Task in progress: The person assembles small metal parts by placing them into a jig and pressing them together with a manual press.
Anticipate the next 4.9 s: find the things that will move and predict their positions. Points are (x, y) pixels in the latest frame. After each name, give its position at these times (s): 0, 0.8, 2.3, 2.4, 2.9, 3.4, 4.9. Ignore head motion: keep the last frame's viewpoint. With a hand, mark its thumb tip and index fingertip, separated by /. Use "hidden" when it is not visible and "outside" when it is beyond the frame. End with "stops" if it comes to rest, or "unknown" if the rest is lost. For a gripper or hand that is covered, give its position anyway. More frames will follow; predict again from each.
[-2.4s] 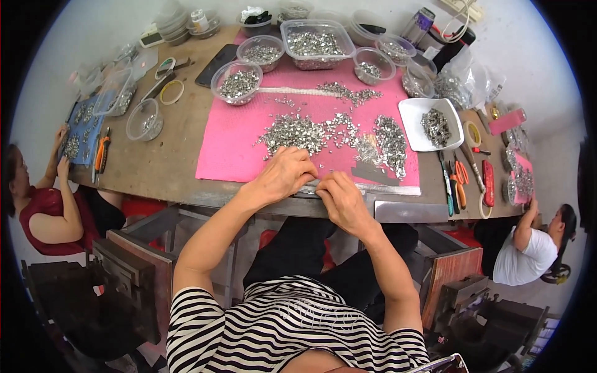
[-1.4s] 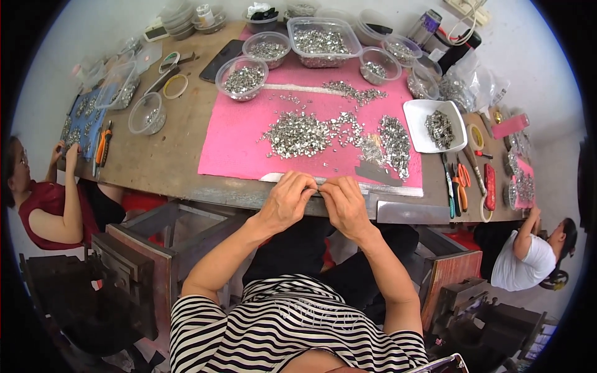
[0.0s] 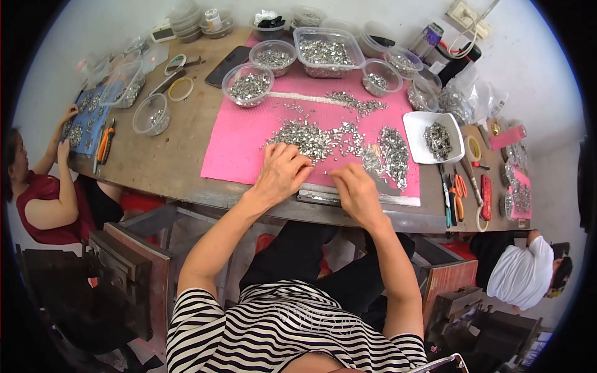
left hand: (307, 169)/(307, 165) (319, 197)/(319, 192) (268, 144)/(267, 139) (267, 142)/(265, 140) (272, 159)/(272, 157) (288, 167)/(288, 164) (309, 185)/(309, 182)
right hand: (331, 184)/(329, 179) (331, 199)/(333, 195) (341, 182)/(342, 179) (340, 181)/(340, 178) (335, 200)/(336, 197) (330, 191)/(330, 188) (342, 201)/(344, 197)

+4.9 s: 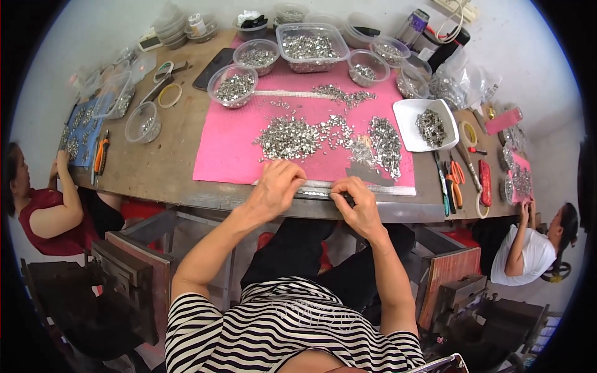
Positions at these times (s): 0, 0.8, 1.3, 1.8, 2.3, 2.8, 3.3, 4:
left hand: (300, 181)/(299, 178) (320, 193)/(319, 189) (323, 200)/(322, 193) (259, 142)/(260, 135) (292, 157)/(291, 154) (300, 172)/(299, 169) (296, 171)/(293, 169) (313, 175)/(311, 173)
right hand: (334, 196)/(336, 191) (334, 197)/(334, 192) (322, 158)/(320, 154) (281, 125)/(282, 121) (333, 161)/(334, 158) (341, 173)/(343, 170) (335, 194)/(338, 191) (336, 189)/(333, 185)

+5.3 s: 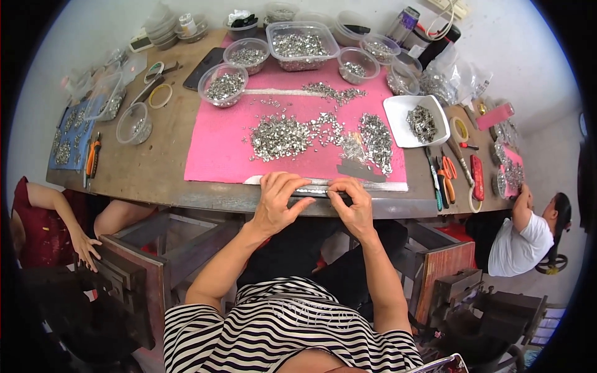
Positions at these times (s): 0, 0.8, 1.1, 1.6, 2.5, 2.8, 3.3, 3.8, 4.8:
long steel jig: (312, 191) (313, 192) (314, 192) (318, 191) (461, 294) (459, 296) (476, 306) stops
strip of small silver metal parts: (311, 190) (313, 191) (313, 190) (317, 191) (455, 289) (452, 293) (454, 296) stops
left hand: (312, 202)/(306, 182) (312, 199)/(309, 184) (310, 199)/(308, 185) (304, 201)/(300, 178) (454, 265)/(463, 260) (461, 279)/(466, 278) (431, 312)/(457, 287) (437, 312)/(461, 291) (449, 294)/(467, 282)
right hand: (331, 193)/(333, 189) (333, 193)/(333, 188) (332, 193)/(333, 188) (343, 202)/(344, 185) (437, 311)/(450, 313) (433, 297)/(440, 308) outside unknown

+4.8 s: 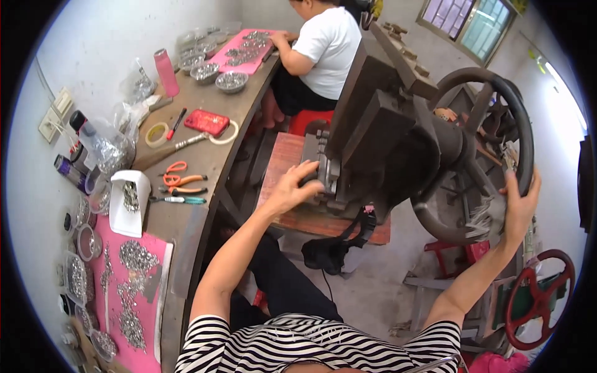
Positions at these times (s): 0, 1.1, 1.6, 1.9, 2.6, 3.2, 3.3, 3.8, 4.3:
long steel jig: (325, 173) (186, 296) (152, 326) stops
strip of small silver metal parts: (327, 173) (208, 266) (173, 307) (172, 310) (168, 314) (168, 313) (163, 309) hidden hidden
left hand: (319, 188)/(314, 156) (212, 281)/(197, 276) (177, 321)/(165, 318) (173, 319)/(161, 315) (177, 360)/(175, 355) (177, 325)/(154, 325) stops
right hand: (508, 173)/(523, 162) (234, 256)/(216, 243) (183, 290)/(169, 288) (184, 299)/(164, 289) (180, 302)/(164, 291) (167, 296)/(161, 298) (158, 288)/(152, 291) (160, 269)/(158, 266) (161, 282)/(160, 279)

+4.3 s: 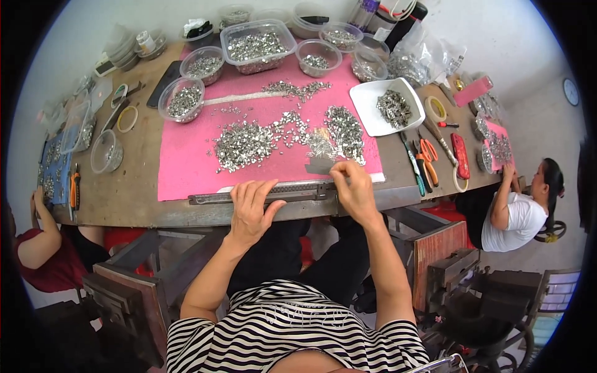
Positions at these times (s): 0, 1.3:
left hand: (283, 202)/(273, 180) (287, 190)/(283, 169)
right hand: (332, 173)/(335, 172) (336, 152)/(335, 147)

